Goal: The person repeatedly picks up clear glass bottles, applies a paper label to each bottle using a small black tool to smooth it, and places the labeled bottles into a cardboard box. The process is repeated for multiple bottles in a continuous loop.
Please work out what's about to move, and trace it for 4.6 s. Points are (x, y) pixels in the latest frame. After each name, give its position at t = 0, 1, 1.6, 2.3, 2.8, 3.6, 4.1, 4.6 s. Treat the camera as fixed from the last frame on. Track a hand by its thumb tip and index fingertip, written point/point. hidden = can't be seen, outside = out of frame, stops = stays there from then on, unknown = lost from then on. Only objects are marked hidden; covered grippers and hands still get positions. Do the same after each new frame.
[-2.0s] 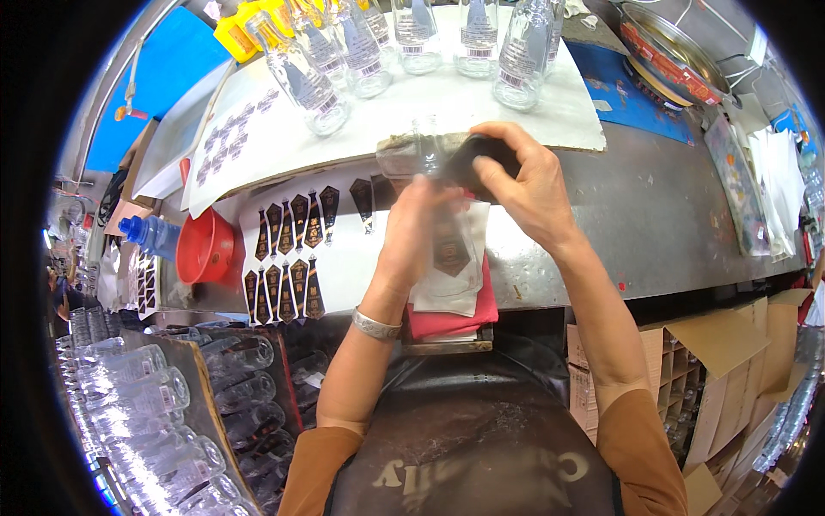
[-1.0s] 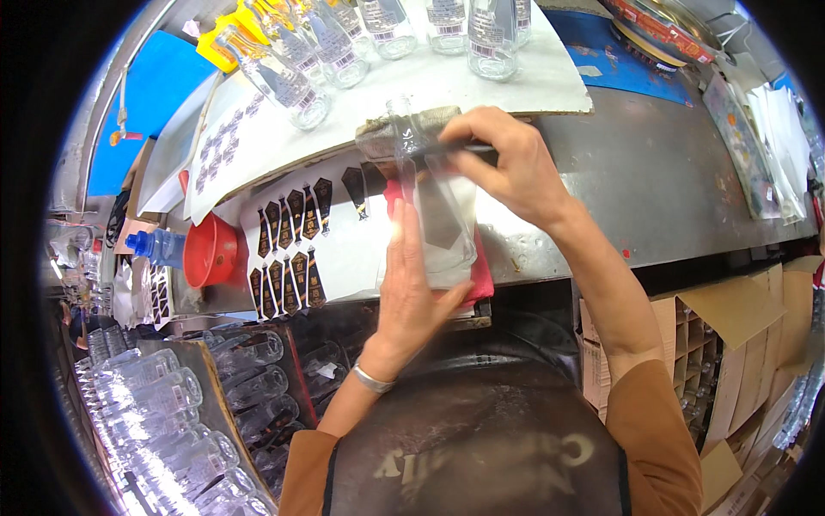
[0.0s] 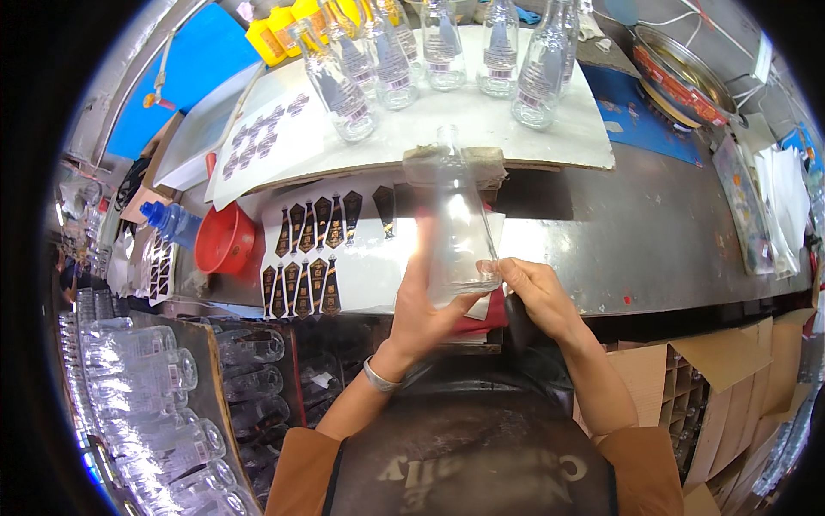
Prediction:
small black scraper: (516, 316) hidden hidden hidden hidden hidden (517, 320) (496, 289)
purple-print barcode label: hidden hidden (253, 159) (253, 159) (264, 165) (471, 245) (461, 240) (455, 237)
left hand: (474, 291)/(427, 220) (291, 153)/(269, 152) (244, 187)/(253, 202) (232, 191)/(228, 199) (287, 193)/(270, 169) (449, 257)/(464, 246) (461, 259)/(458, 210) (455, 251)/(451, 204)
right hand: (499, 263)/(485, 273) (524, 276)/(520, 256) (536, 287)/(531, 271) (535, 293)/(532, 279) (532, 296)/(529, 280) (473, 302)/(489, 254) (495, 289)/(499, 253) (473, 242)/(481, 223)

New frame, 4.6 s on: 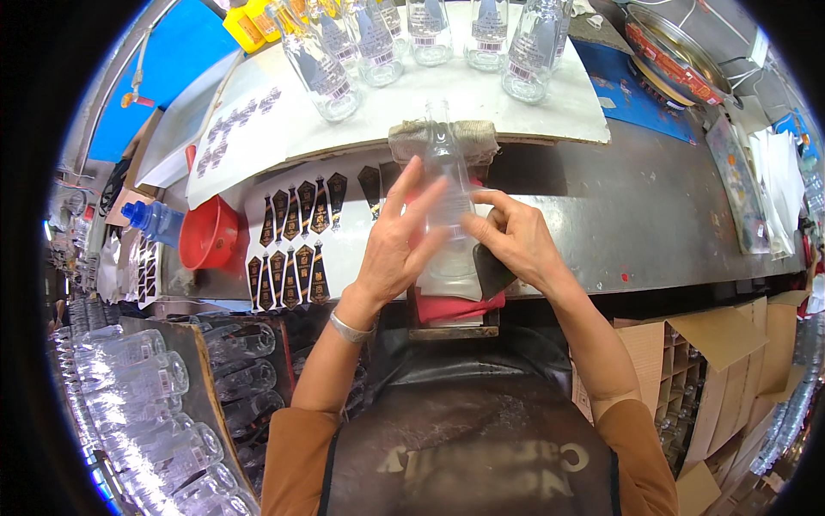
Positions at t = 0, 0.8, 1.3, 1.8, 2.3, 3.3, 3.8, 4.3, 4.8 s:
clear glass bottle: (447, 193) (451, 200) (453, 203) (453, 209) (462, 201) (447, 206) (476, 222) (599, 62) (615, 60)
small black scraper: (491, 268) (499, 272) (508, 207) (460, 160) (465, 132) (488, 155) (529, 206) (632, 60) hidden
purple-print barcode label: (450, 213) (452, 221) (457, 222) (450, 222) (457, 219) (462, 218) (541, 137) (599, 81) hidden
left hand: (447, 229)/(442, 180) (456, 233)/(452, 186) (456, 234)/(450, 184) (462, 288)/(407, 199) (473, 281)/(388, 205) (449, 291)/(411, 215) (453, 211)/(458, 185) (465, 249)/(463, 198) (503, 258)/(508, 220)
right hand: (466, 220)/(473, 199) (470, 226)/(475, 208) (512, 200)/(505, 177) (470, 165)/(452, 140) (470, 170)/(460, 160) (480, 183)/(473, 148) (480, 144)/(485, 125) outside/(618, 8) (681, 325)/(698, 324)

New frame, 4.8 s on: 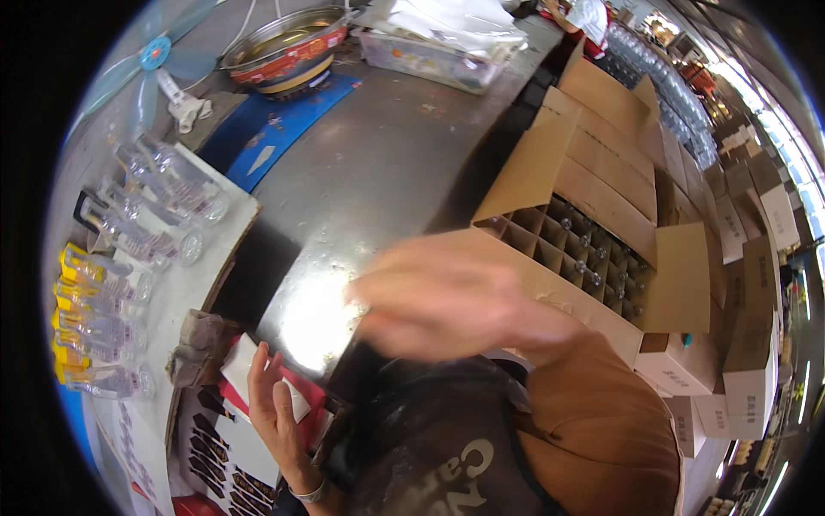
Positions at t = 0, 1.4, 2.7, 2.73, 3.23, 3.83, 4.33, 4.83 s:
clear glass bottle: hidden (441, 314) (363, 351) (362, 351) (356, 353) (356, 354) (353, 359) (289, 370)
small black scraper: hidden (567, 252) (594, 129) (593, 128) (571, 133) (538, 143) (541, 141) (458, 325)
cardboard box with dividers: (574, 258) (574, 258) (563, 231) (562, 230) (562, 234) (568, 228) (567, 228) (543, 248)
left hand: (279, 379)/(262, 348) (471, 352)/(442, 292) (391, 350)/(350, 312) (390, 350)/(349, 313) (383, 355)/(347, 320) (379, 355)/(345, 321) (376, 358)/(339, 325) (300, 365)/(265, 338)
right hand: (363, 308)/(365, 295) (556, 199)/(544, 204) (606, 106)/(597, 113) (604, 106)/(595, 112) (583, 159)/(584, 168) (536, 113)/(539, 127) (546, 105)/(545, 123) (409, 285)/(402, 284)

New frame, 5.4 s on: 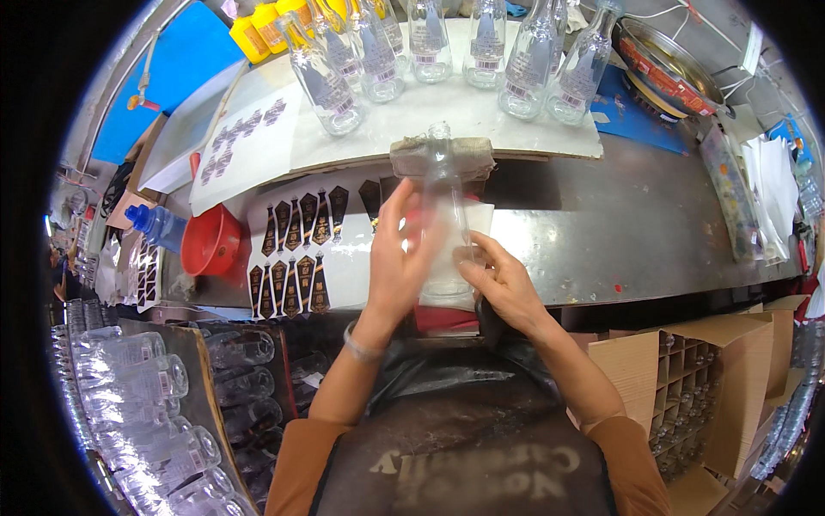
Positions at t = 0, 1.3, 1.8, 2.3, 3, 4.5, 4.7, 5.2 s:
small black scraper: (489, 319) (522, 327) (534, 338) (539, 341) (535, 343) (495, 251) (492, 231) (496, 295)
black and gold tie-shaped label: (370, 199) (370, 199) (353, 251) (353, 252) (352, 266) (455, 234) (455, 231) (450, 245)
left hand: (448, 234)/(422, 189) (395, 258)/(367, 220) (374, 320)/(358, 279) (379, 293)/(374, 291) (372, 309)/(361, 300) (459, 254)/(413, 192) (453, 247)/(420, 191) (451, 235)/(448, 188)
right hand: (462, 266)/(467, 236) (503, 279)/(502, 248) (516, 291)/(513, 270) (523, 293)/(520, 275) (521, 298)/(520, 279) (449, 199)/(459, 195) (461, 171)/(473, 166) (458, 251)/(470, 202)

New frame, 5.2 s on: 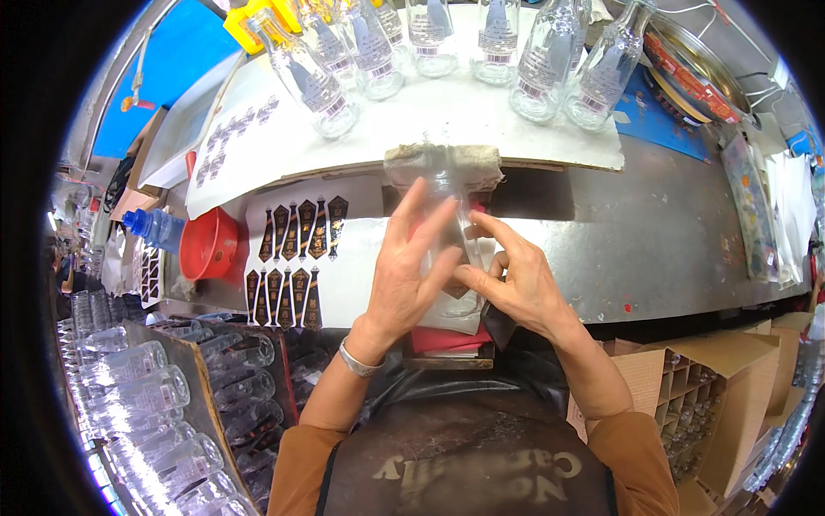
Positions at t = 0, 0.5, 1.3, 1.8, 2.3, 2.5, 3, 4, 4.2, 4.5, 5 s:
small black scraper: (499, 320) (498, 320) (507, 328) (507, 327) (511, 322) (509, 318) (527, 264) (459, 156) (451, 159) (465, 293) (496, 253)
black and gold tie-shaped label: (452, 264) (453, 266) (451, 239) (452, 238) (454, 251) (452, 248) (458, 266) (458, 260) (457, 260) (455, 251) (458, 260)
left hand: (453, 254)/(451, 203) (454, 252)/(449, 200) (449, 275)/(427, 218) unknown
right hand: (460, 273)/(475, 216) (464, 270)/(476, 215) (471, 269)/(472, 241) (469, 272)/(472, 240) (474, 261)/(469, 242) (473, 264)/(470, 243) (541, 224)/(515, 235) (466, 153)/(449, 127) (455, 157)/(441, 136) (488, 278)/(462, 264) (452, 192)/(465, 217)

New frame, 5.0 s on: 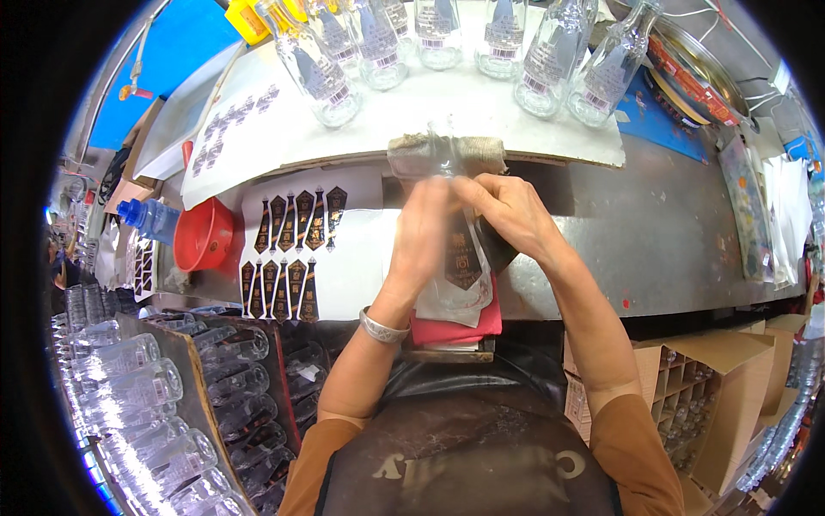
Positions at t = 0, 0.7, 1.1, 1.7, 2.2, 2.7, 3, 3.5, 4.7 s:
small black scraper: (498, 245) (510, 232) (527, 231) (478, 164) (472, 157) (472, 185) (441, 171) (462, 217) (476, 330)
left hand: (432, 178)/(455, 193) (438, 163)/(451, 194) (423, 163)/(460, 179) (456, 205)/(451, 190) (457, 207)/(449, 191) (450, 267)/(413, 209) (455, 282)/(420, 217) (459, 311)/(417, 225) (426, 285)/(391, 210)
right hand: (455, 182)/(466, 209) (487, 156)/(473, 198) (536, 174)/(504, 194) (485, 153)/(482, 132) (474, 146)/(466, 122) (476, 179)/(463, 155) (455, 193)/(444, 176) (489, 234)/(473, 220) (489, 321)/(461, 308)

